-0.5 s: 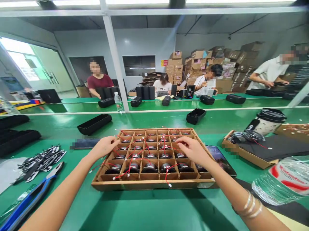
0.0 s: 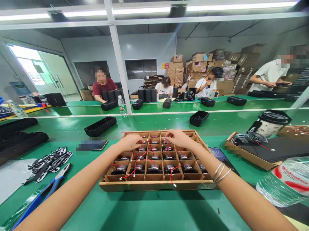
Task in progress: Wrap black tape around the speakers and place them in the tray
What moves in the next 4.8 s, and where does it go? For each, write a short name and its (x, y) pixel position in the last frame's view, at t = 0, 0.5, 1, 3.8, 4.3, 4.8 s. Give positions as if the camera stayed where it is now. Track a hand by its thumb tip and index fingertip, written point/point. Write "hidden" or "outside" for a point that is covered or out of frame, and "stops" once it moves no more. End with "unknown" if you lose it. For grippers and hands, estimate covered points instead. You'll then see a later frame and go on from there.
black speaker with red wire: hidden hidden (154, 146) hidden hidden (190, 223)
black speaker with red wire: hidden hidden (166, 146) (228, 215) stops
black tape strip: hidden hidden hidden hidden outside (240, 217)
left hand: (143, 145)/(141, 143) (154, 148)/(153, 146) (155, 143)/(155, 142) unknown
right hand: (165, 137)/(167, 137) (166, 148)/(166, 147) (164, 140)/(165, 139) (247, 189)/(240, 187) outside outside

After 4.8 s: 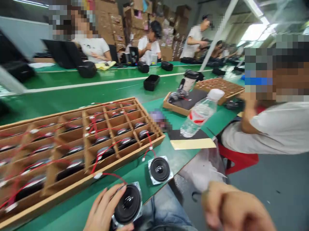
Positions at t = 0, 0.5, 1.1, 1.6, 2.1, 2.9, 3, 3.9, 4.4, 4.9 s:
black speaker with red wire: (127, 204) outside outside (115, 228) (116, 226) (115, 227) (116, 226) (115, 221) (117, 219) (117, 218)
black tape strip: (166, 169) (114, 206) (113, 205) (112, 205) (141, 190) (154, 200) (159, 204) (152, 190) (155, 190) (158, 224)
left hand: (127, 223)/(123, 192) outside/(107, 206) outside/(104, 198) outside/(110, 196) outside/(111, 200) outside/(118, 205) outside/(119, 205) outside/(114, 195) outside/(116, 198) outside/(121, 198)
right hand: outside (118, 203)/(118, 212) (117, 200)/(119, 210) (116, 204)/(130, 207) unknown

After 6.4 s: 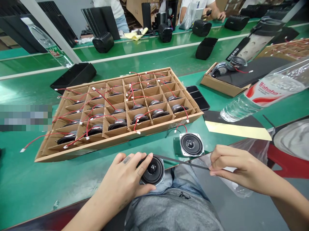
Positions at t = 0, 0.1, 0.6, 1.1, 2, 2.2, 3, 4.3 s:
black speaker with red wire: (152, 169) (152, 170) (153, 171) (153, 170) (149, 162) (149, 163) (149, 165) (149, 170)
black tape strip: (182, 162) (181, 164) (183, 174) (177, 191) (168, 152) (167, 153) (166, 169) (160, 159)
left hand: (151, 181)/(152, 156) (152, 181)/(152, 156) (152, 182)/(158, 156) (152, 181)/(164, 159) (145, 176)/(152, 149) (146, 177)/(151, 149) (147, 175)/(158, 153) (151, 185)/(151, 156)
right hand: (212, 170)/(215, 175) (211, 174)/(214, 180) (207, 190)/(211, 198) (191, 212)/(197, 219) (185, 156)/(191, 158) (182, 156)/(189, 159) (172, 182)/(180, 185) (171, 162)/(167, 166)

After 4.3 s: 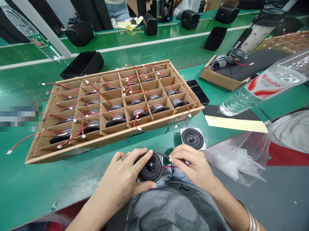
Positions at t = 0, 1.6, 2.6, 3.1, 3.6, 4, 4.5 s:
black speaker with red wire: (150, 166) (130, 158) stops
black speaker with red wire: (193, 139) (193, 139) (193, 138) (182, 150) (181, 153) stops
black tape strip: hidden hidden hidden (223, 118) (215, 135) (207, 151) (203, 150)
left hand: (153, 181)/(152, 152) (134, 164)/(135, 141) (188, 149)/(198, 130) (175, 160)/(181, 137) (175, 165)/(182, 141) stops
right hand: (173, 158)/(170, 161) (206, 113)/(207, 110) (212, 113)/(205, 112) (225, 120)/(224, 124) unknown

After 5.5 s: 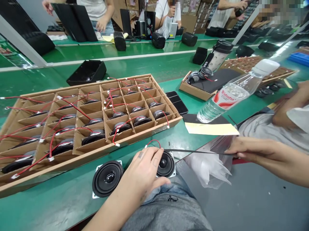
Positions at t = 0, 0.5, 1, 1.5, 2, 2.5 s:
black tape strip: (198, 151) (204, 165) (202, 186) (201, 165) (193, 150) (196, 162)
left hand: (165, 180)/(163, 151) (164, 174)/(166, 152) (164, 173)/(168, 151) (169, 172)/(168, 149) (163, 176)/(163, 148) (164, 174)/(168, 148)
right hand: (235, 154)/(231, 155) (240, 182)/(249, 188) (230, 221)/(239, 226) (228, 190)/(234, 195) (221, 155)/(224, 156) (220, 176)/(224, 181)

